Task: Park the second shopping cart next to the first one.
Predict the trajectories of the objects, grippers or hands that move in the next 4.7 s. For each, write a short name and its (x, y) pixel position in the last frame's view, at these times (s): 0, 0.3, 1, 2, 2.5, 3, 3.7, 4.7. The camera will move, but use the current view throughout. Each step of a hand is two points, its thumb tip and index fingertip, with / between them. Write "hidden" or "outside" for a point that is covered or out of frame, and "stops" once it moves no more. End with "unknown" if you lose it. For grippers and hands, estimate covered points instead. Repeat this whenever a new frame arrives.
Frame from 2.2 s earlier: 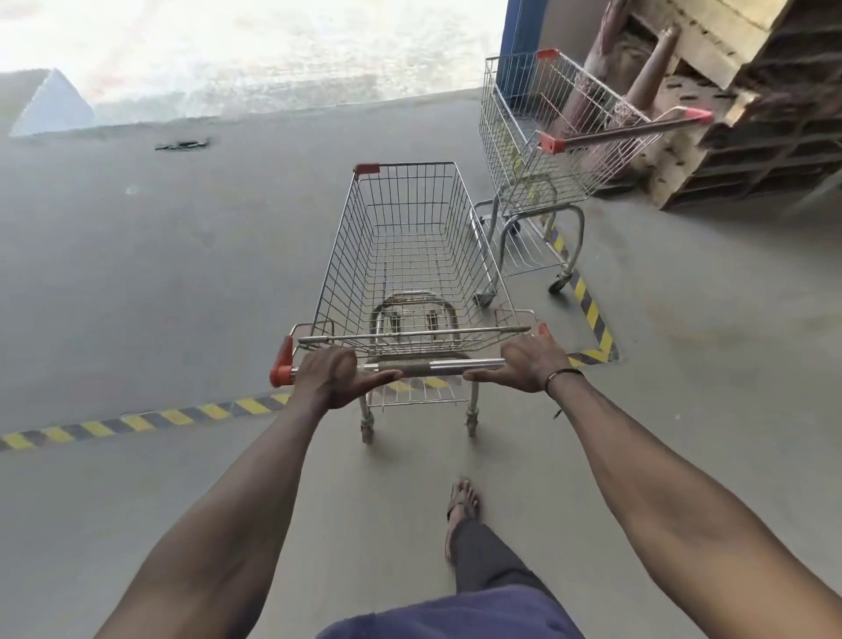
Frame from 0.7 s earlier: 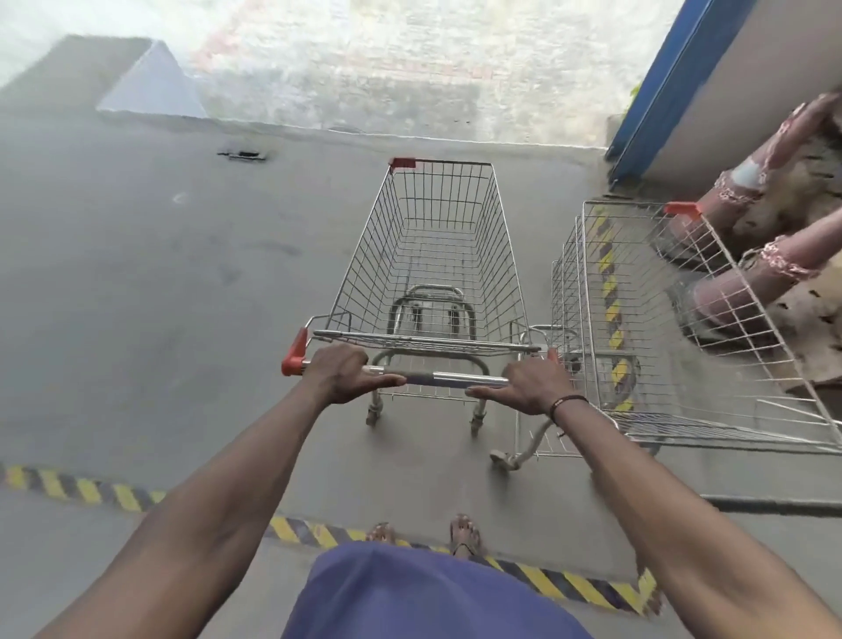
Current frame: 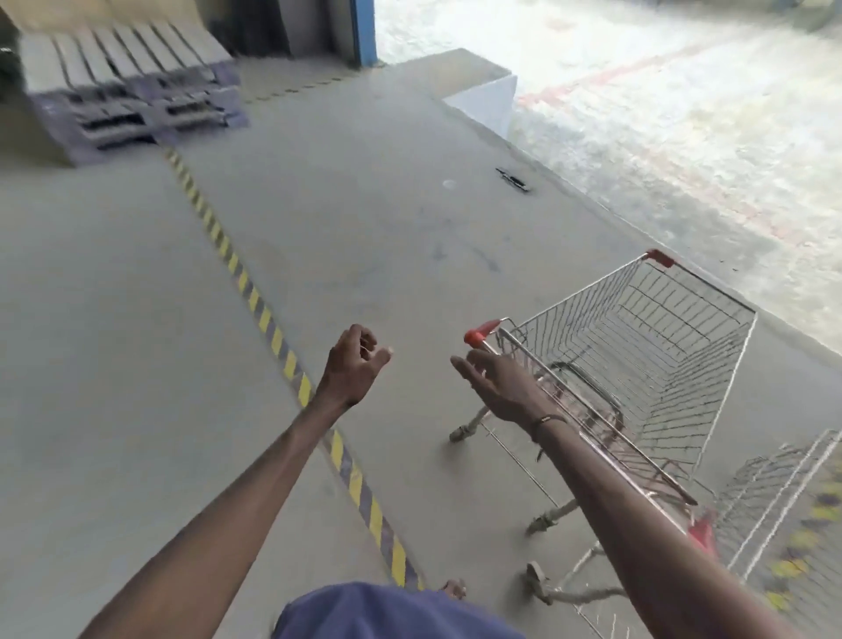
left hand: (390, 352)/(376, 351) (176, 402)/(173, 415) outside unknown
right hand: (455, 355)/(476, 380) (238, 380)/(283, 394) outside outside unknown

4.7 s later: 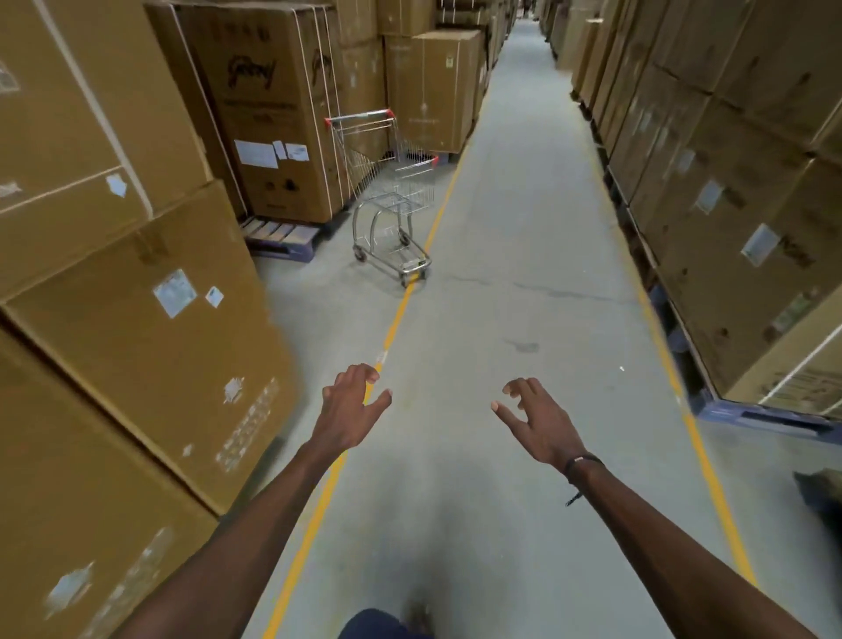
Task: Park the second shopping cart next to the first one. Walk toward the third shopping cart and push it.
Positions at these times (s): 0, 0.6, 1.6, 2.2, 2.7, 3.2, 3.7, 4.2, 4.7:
wire shopping cart with chrome handle and one red front corner: (391, 191) (391, 191) (391, 191) (391, 191) (391, 191) (391, 191) (404, 188) (409, 193) (406, 195)
left hand: (389, 390)/(377, 384) (406, 237)/(399, 237) (383, 148)/(378, 147) (357, 128)/(352, 129) (339, 102)/(334, 104) (330, 103)/(327, 103) (330, 117)/(330, 119) (331, 122)/(330, 123) (327, 126)/(327, 129)
right hand: (495, 403)/(505, 397) (465, 240)/(471, 241) (416, 145)/(420, 146) (380, 124)/(383, 128) (362, 100)/(364, 104) (347, 103)/(352, 108) (340, 115)/(345, 119) (340, 120)/(345, 125) (333, 126)/(337, 133)

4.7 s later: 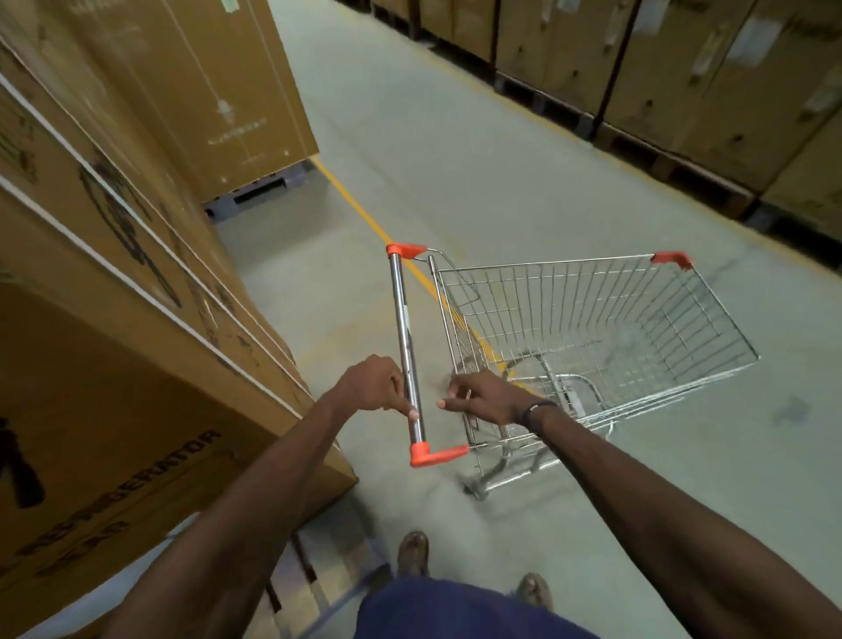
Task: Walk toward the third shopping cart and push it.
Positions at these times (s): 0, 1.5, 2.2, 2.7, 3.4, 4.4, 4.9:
wire shopping cart with chrome handle and one red front corner: (559, 356) (604, 346) (652, 336) (766, 371) outside outside outside
left hand: (421, 418)/(394, 409) (553, 415)/(520, 380) (681, 424)/(611, 405) (777, 407)/(701, 372) outside outside outside
right hand: (438, 402)/(455, 405) (644, 491)/(681, 523) (774, 492)/(830, 531) outside outside outside outside

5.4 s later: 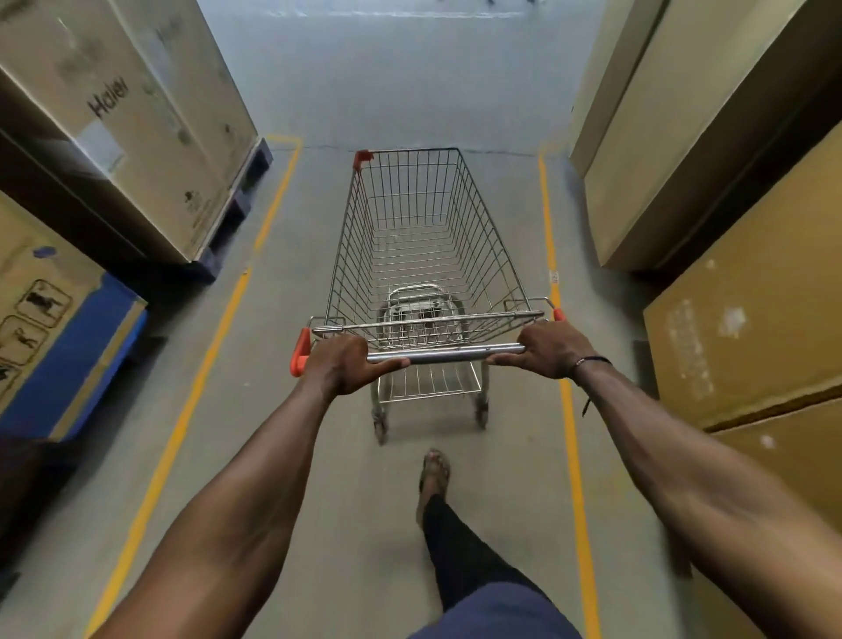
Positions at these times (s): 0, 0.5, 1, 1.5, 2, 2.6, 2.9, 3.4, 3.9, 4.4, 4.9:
wire shopping cart with chrome handle and one red front corner: (418, 273) (394, 137) (375, 49) outside outside outside outside outside outside outside outside
left hand: (407, 362)/(350, 373) (382, 203)/(339, 215) (362, 96)/(329, 108) (361, 31)/(335, 45) outside outside outside outside outside outside outside
right hand: (490, 357)/(537, 360) (444, 204)/(485, 213) (412, 107)/(444, 112) (402, 38)/(430, 48) outside/(415, 0) outside outside outside outside outside outside

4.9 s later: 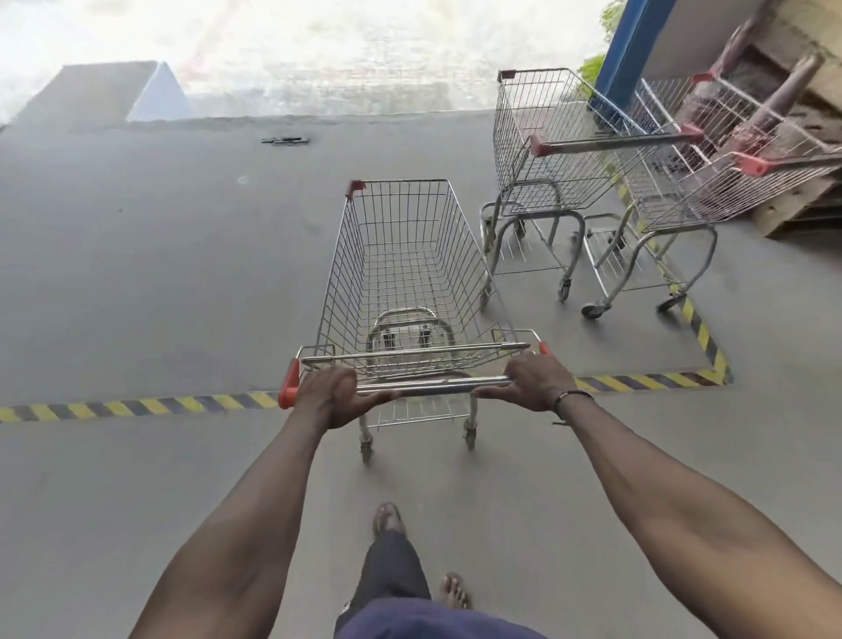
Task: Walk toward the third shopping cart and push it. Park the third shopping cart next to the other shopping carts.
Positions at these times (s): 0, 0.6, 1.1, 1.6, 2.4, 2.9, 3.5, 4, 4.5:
wire shopping cart with chrome handle and one red front corner: (409, 300) (403, 157) (401, 99) (393, 82) (410, 176) (410, 176) hidden hidden hidden
left hand: (399, 395)/(344, 401) (386, 218)/(344, 227) (390, 150)/(353, 160) (385, 130)/(353, 138) (308, 102)/(302, 120) (156, 169)/(162, 194) outside outside outside
right hand: (476, 391)/(525, 393) (442, 225)/(482, 234) (438, 152)/(470, 163) (431, 132)/(463, 151) (343, 86)/(366, 110) (183, 133)/(216, 143) outside outside outside

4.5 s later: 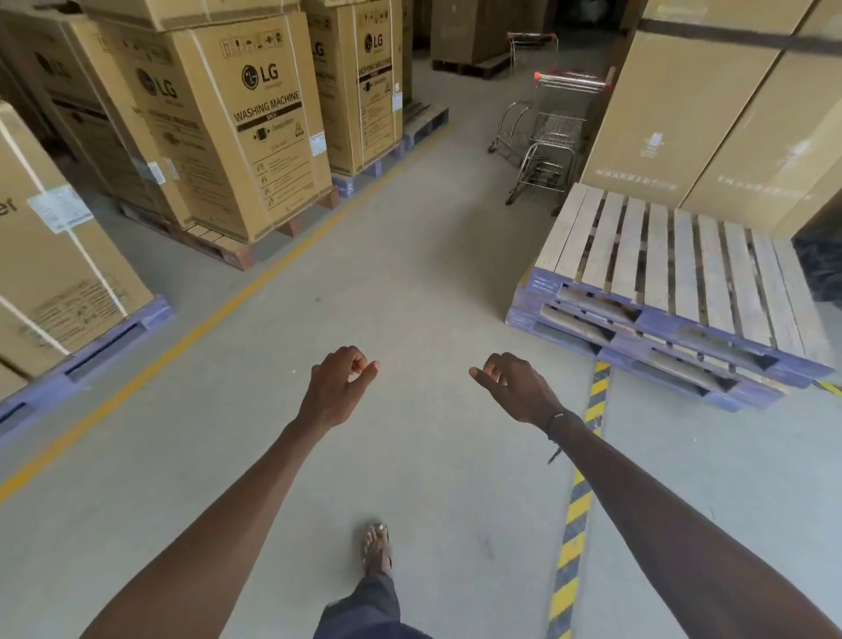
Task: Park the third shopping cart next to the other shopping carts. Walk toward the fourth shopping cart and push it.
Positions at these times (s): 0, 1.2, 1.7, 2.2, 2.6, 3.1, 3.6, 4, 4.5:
left hand: (372, 362)/(360, 375) (422, 107)/(415, 115) (451, 82)/(445, 89) (489, 79)/(483, 84) (521, 56)/(516, 62) (552, 57)/(547, 58) (563, 70)/(553, 76) (560, 70)/(546, 81) (544, 62)/(527, 73)
right hand: (473, 369)/(487, 384) (463, 116)/(470, 132) (486, 98)/(491, 108) (524, 93)/(527, 101) (553, 73)/(555, 83) (575, 68)/(576, 76) (580, 72)/(587, 87) (578, 74)/(590, 94) (559, 73)/(569, 91)

